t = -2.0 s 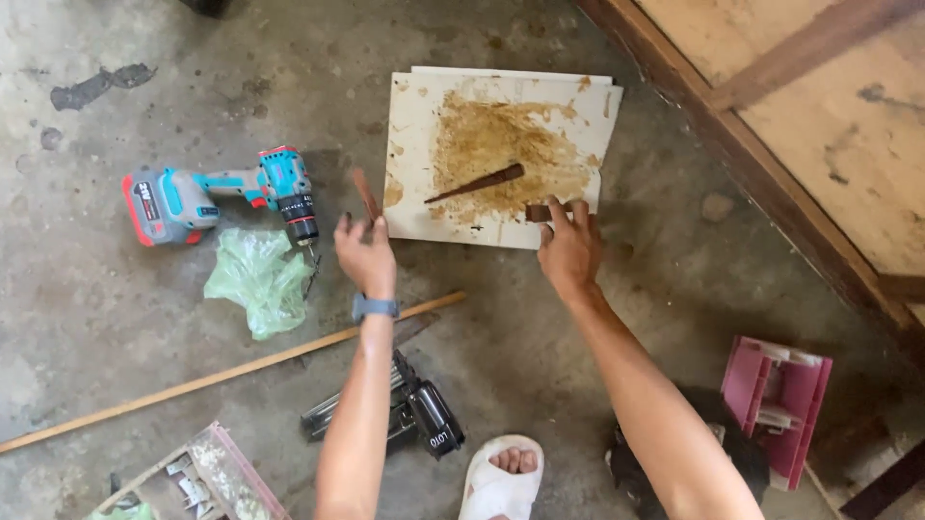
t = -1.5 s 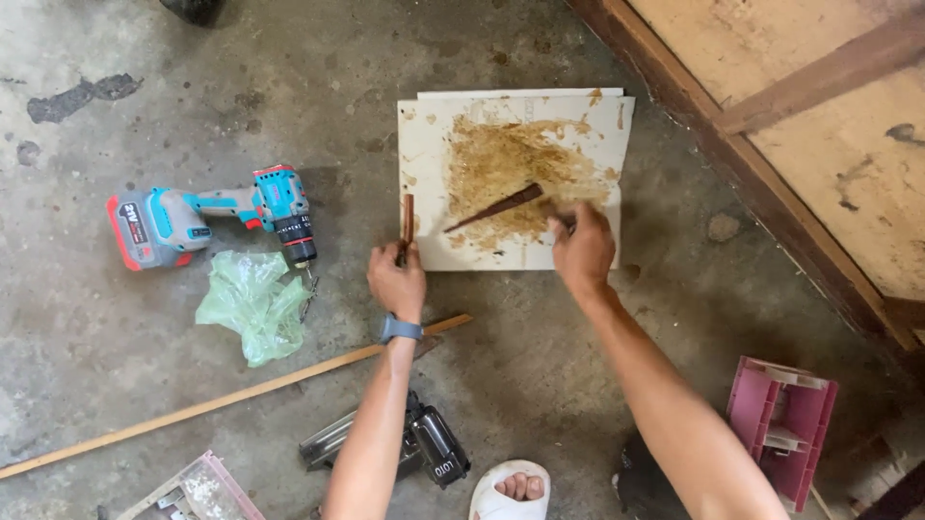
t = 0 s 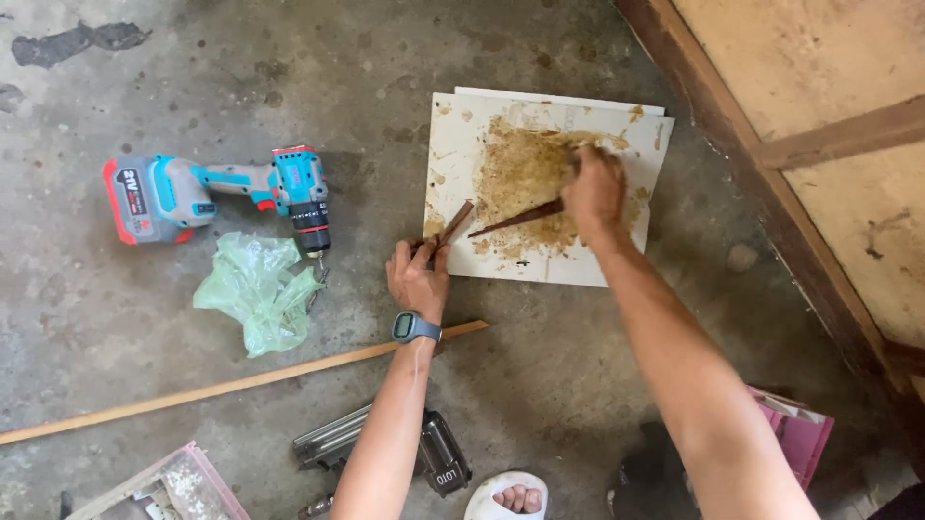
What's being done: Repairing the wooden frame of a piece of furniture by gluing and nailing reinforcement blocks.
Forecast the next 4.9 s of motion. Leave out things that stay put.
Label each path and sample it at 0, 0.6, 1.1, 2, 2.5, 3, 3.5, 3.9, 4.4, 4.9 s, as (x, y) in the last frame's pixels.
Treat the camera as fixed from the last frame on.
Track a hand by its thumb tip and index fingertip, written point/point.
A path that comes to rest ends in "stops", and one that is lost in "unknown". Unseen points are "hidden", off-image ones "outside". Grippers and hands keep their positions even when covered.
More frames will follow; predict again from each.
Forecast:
narrow reddish wooden block: (452, 225) (454, 232) (454, 231) (453, 236) (455, 236) (456, 234) (441, 221) (523, 274) (632, 375) (678, 408)
small flat brown wooden glue spreader: (572, 159) (566, 152) hidden hidden hidden hidden (526, 226) (615, 294) (785, 445) outside
left hand: (448, 244)/(437, 243) (449, 247)/(439, 247) (448, 248)/(440, 246) (448, 252)/(438, 254) (450, 252)/(440, 255) (450, 250)/(440, 248) (442, 244)/(431, 242) (516, 295)/(515, 283) (626, 387)/(621, 364) (662, 415)/(659, 406)
right hand: (559, 173)/(566, 163) (566, 166)/(572, 158) (559, 188)/(558, 177) (543, 184)/(553, 179) (525, 211)/(528, 207) (540, 198)/(544, 205) (534, 220)/(538, 218) (598, 289)/(604, 276) (715, 388)/(733, 389) (796, 458)/(800, 462)

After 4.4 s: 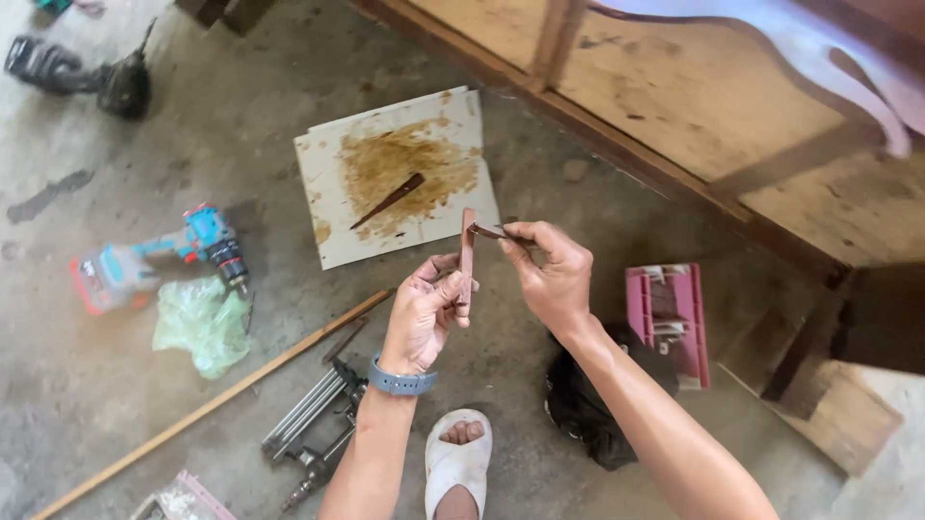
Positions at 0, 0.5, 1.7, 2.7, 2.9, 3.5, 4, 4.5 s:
narrow reddish wooden block: (467, 264) (503, 274) (489, 296) (362, 216) (362, 221) (357, 218) (400, 220) (515, 250)
small flat brown wooden glue spreader: (490, 233) (536, 252) (570, 317) hidden hidden hidden (443, 201) (567, 214)
left hand: (459, 271)/(462, 262) (487, 279)/(493, 279) (480, 300)/(486, 286) (360, 232)/(361, 228) (361, 236)/(363, 232) (355, 234)/(359, 231) (390, 234)/(400, 230) (496, 269)/(515, 254)
right hand: (503, 241)/(507, 233) (558, 259)/(553, 258) (586, 333)/(583, 323) (460, 162)/(468, 157) (453, 158)/(456, 148) (418, 203)/(420, 198) (454, 209)/(458, 195) (579, 235)/(589, 216)

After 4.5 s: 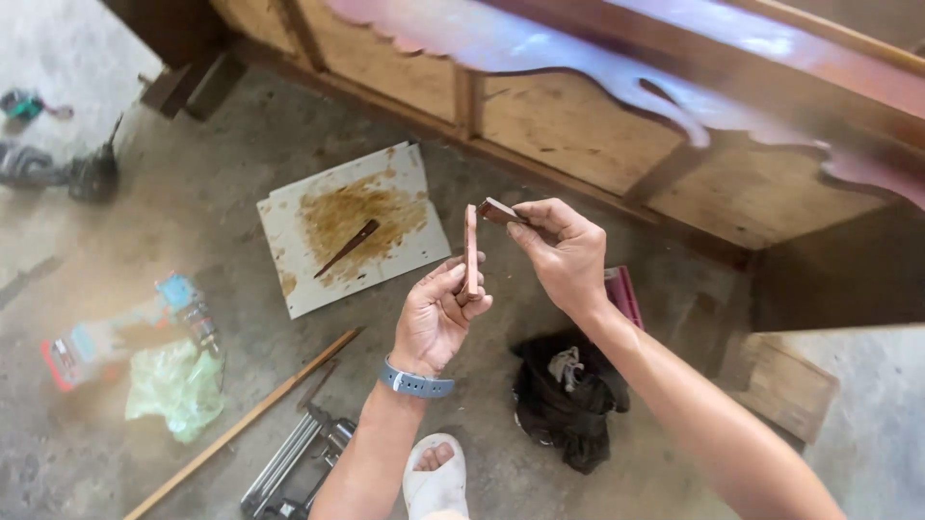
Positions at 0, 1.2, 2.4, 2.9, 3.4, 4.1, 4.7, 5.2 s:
narrow reddish wooden block: (471, 251) (635, 293) (574, 285) (631, 334) (638, 340) (660, 333) hidden hidden
small flat brown wooden glue spreader: (500, 212) (699, 316) (736, 418) (695, 327) (718, 364) (737, 447) (791, 473) (801, 472)
left hand: (456, 269)/(473, 255) (616, 312)/(626, 300) (567, 302)/(568, 297) (617, 354)/(626, 340) (623, 356)/(630, 346) (660, 353)/(645, 339) (762, 367)/(757, 369) (768, 351)/(762, 364)
right hand: (514, 228)/(518, 211) (724, 335)/(716, 336) (764, 430)/(736, 411) (726, 331)/(717, 313) (734, 366)/(735, 368) (749, 456)/(752, 456) (805, 488)/(802, 478) (808, 483)/(810, 475)

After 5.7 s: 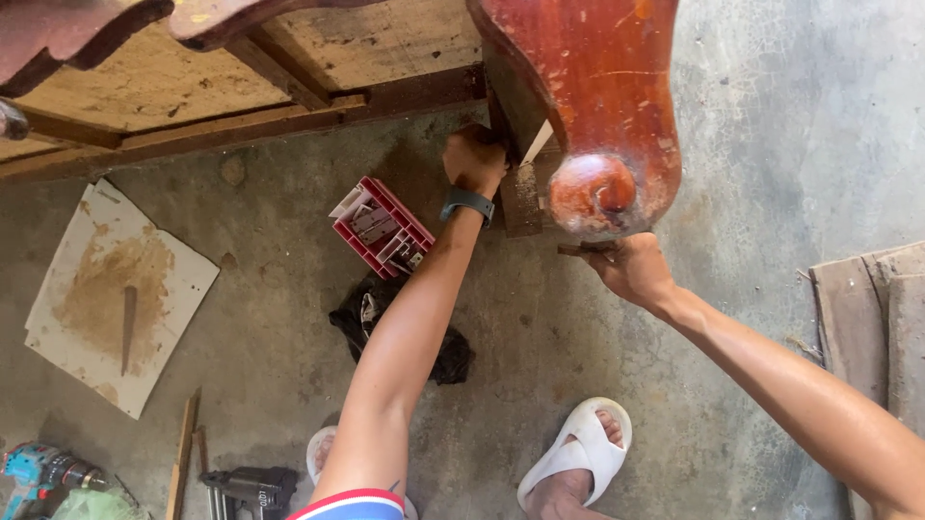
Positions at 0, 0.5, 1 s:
small flat brown wooden glue spreader: (575, 250) (565, 270) (564, 287)
right hand: (579, 252)/(577, 246) (573, 274)/(569, 269) (572, 291)/(580, 285)

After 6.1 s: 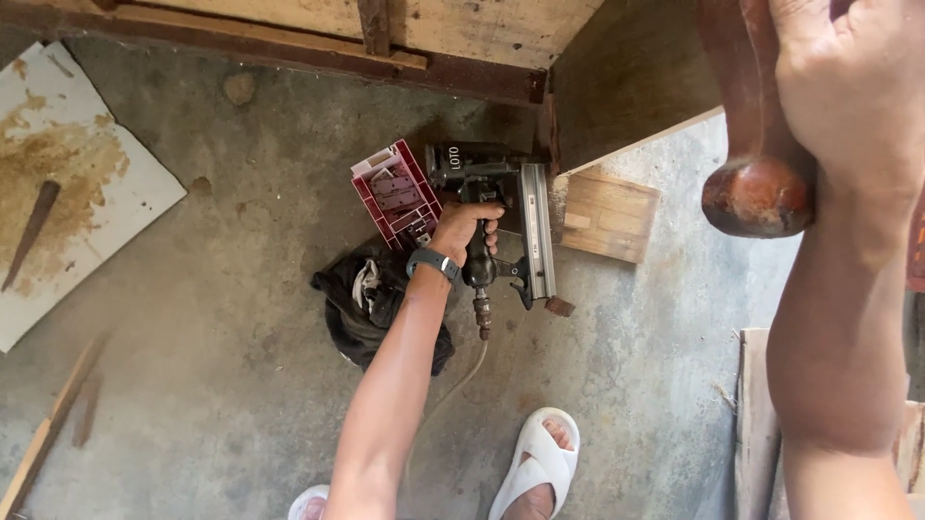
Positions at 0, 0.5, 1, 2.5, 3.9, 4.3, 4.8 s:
black pneumatic nail gun: (494, 209) (497, 207) (495, 204) (490, 177) (494, 156) stops
left hand: (498, 209)/(500, 212) (501, 208)/(503, 214) (502, 207)/(501, 212) (491, 178)/(494, 184) (498, 155)/(496, 162) stops

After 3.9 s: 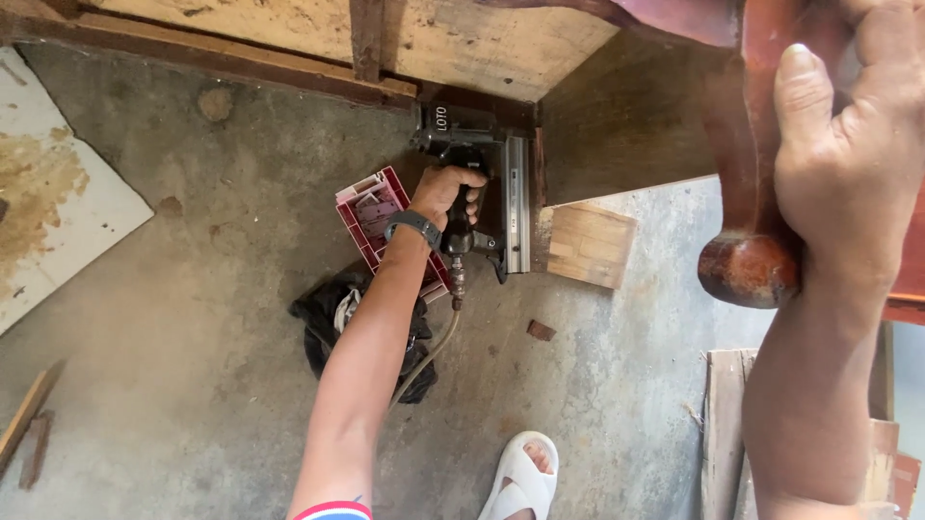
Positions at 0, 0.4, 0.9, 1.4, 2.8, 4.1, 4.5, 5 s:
black pneumatic nail gun: (476, 179) (475, 180) (476, 179) (472, 200) (481, 214) (466, 216) (490, 289) (553, 207)
left hand: (479, 179)/(477, 185) (482, 179)/(479, 187) (481, 177)/(479, 185) (478, 199)/(480, 205) (484, 211)/(488, 212) (483, 215)/(481, 223) (444, 287)/(473, 263) (265, 162)/(255, 170)
right hand: (803, 62)/outside (813, 66)/(807, 4) (787, 70)/outside (797, 42)/outside (773, 14)/(784, 5) (756, 389)/(748, 402) (483, 268)/(503, 256) (536, 213)/(541, 205)

